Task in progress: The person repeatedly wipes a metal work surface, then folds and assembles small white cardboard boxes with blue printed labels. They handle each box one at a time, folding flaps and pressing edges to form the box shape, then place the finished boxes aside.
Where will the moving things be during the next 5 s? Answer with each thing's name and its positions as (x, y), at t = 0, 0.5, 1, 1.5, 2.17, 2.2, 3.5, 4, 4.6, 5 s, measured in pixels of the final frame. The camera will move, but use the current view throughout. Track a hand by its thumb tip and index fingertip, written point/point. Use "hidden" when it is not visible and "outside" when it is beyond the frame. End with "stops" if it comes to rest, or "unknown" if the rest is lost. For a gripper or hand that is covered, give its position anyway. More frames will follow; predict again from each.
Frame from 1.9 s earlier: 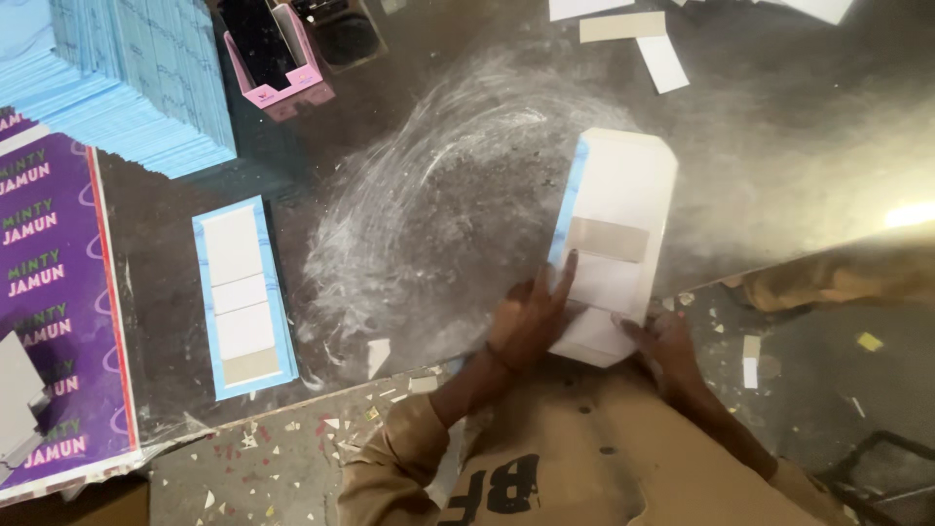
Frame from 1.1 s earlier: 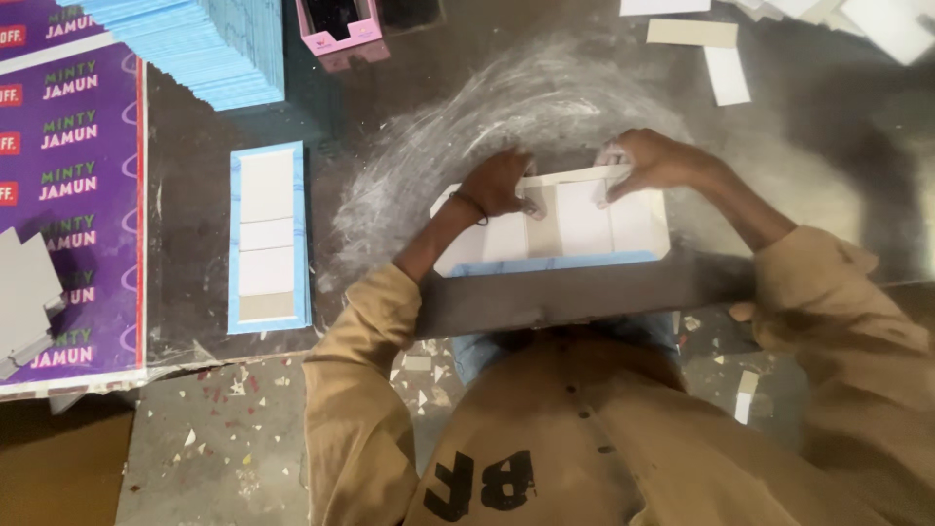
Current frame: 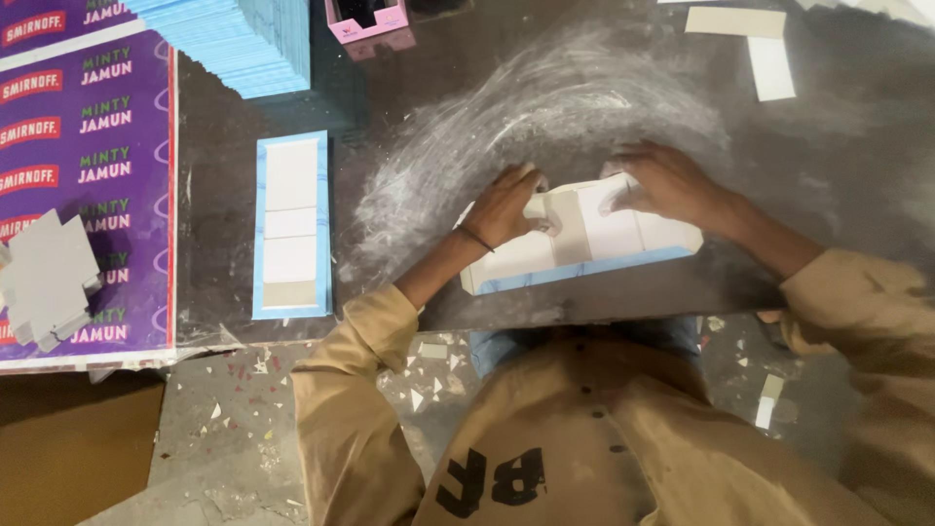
white cardboard box cover with blue edges: (581, 234) (577, 235) (582, 233) (587, 241) (589, 233) (589, 233) (572, 246) (599, 251) (550, 210) (564, 198)
left hand: (548, 231)/(539, 187) (495, 245)/(483, 214) (508, 247)/(521, 200) (529, 245)/(532, 210) (490, 249)/(495, 221) (490, 249)/(494, 222) (487, 260)/(476, 230) (527, 281)/(493, 260) (568, 290)/(527, 268) (508, 143)/(499, 130)
right hand: (606, 210)/(603, 166) (609, 214)/(612, 180) (612, 211)/(608, 199) (622, 215)/(602, 190) (520, 272)/(525, 226) (522, 271)/(528, 228) (630, 199)/(657, 159) (635, 310)/(650, 277) (581, 222)/(596, 204) (602, 239)/(602, 223)

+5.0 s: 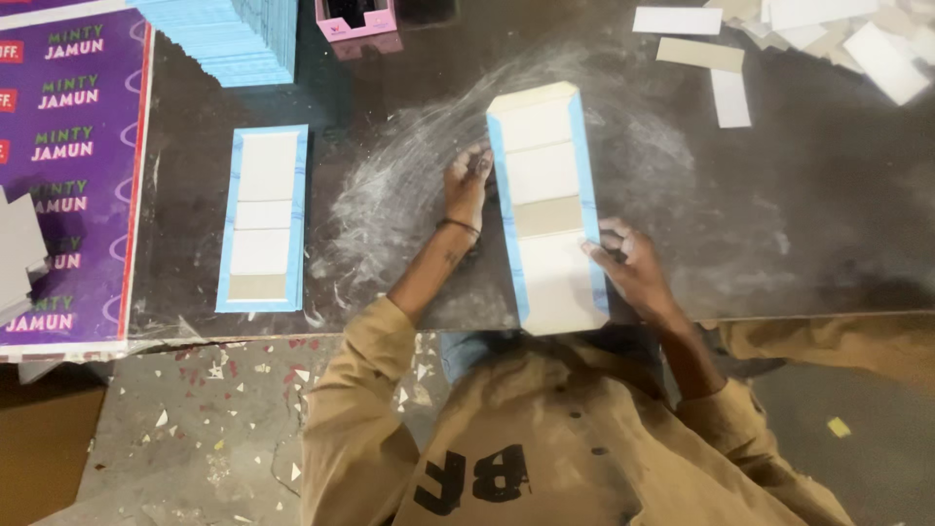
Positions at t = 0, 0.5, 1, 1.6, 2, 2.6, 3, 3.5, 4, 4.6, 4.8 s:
white cardboard box cover with blue edges: (548, 210) (569, 236) (578, 254) (578, 246) (579, 243) (579, 243) (577, 251) stops
left hand: (495, 157)/(486, 145) (537, 168)/(532, 164) (535, 171)/(525, 155) (536, 164)/(525, 154) (537, 164)/(528, 155) (537, 164)/(523, 153) (538, 170)/(514, 147) (547, 179)/(535, 121) (544, 178)/(544, 159) (536, 180)/(541, 159) (533, 182)/(533, 160)
right hand: (584, 248)/(584, 234) (599, 147)/(596, 135) (593, 174)/(597, 143) (597, 165)/(608, 146) (599, 162)/(603, 140) (602, 162)/(607, 142) (607, 162)/(619, 123) (593, 174)/(601, 149) (598, 170)/(596, 149) (556, 210)/(560, 162) (584, 194)/(593, 144)

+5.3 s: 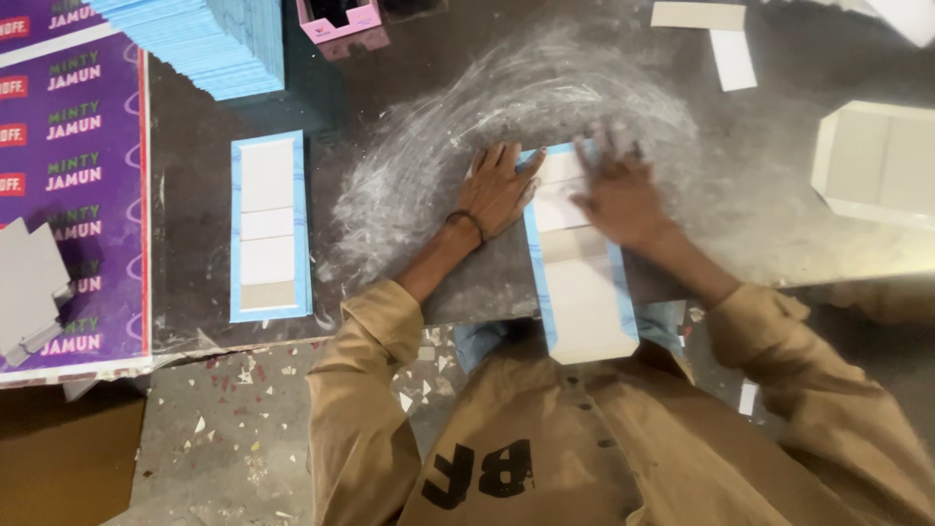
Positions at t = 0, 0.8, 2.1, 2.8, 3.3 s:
left hand: (532, 187)/(539, 153) (512, 208)/(504, 163) (531, 162)/(530, 145) (527, 184)/(530, 162) (521, 179)/(528, 154)
right hand: (569, 199)/(577, 143) (688, 338)/(650, 341) (592, 172)/(586, 154) (601, 189)/(588, 155) (566, 192)/(577, 143)

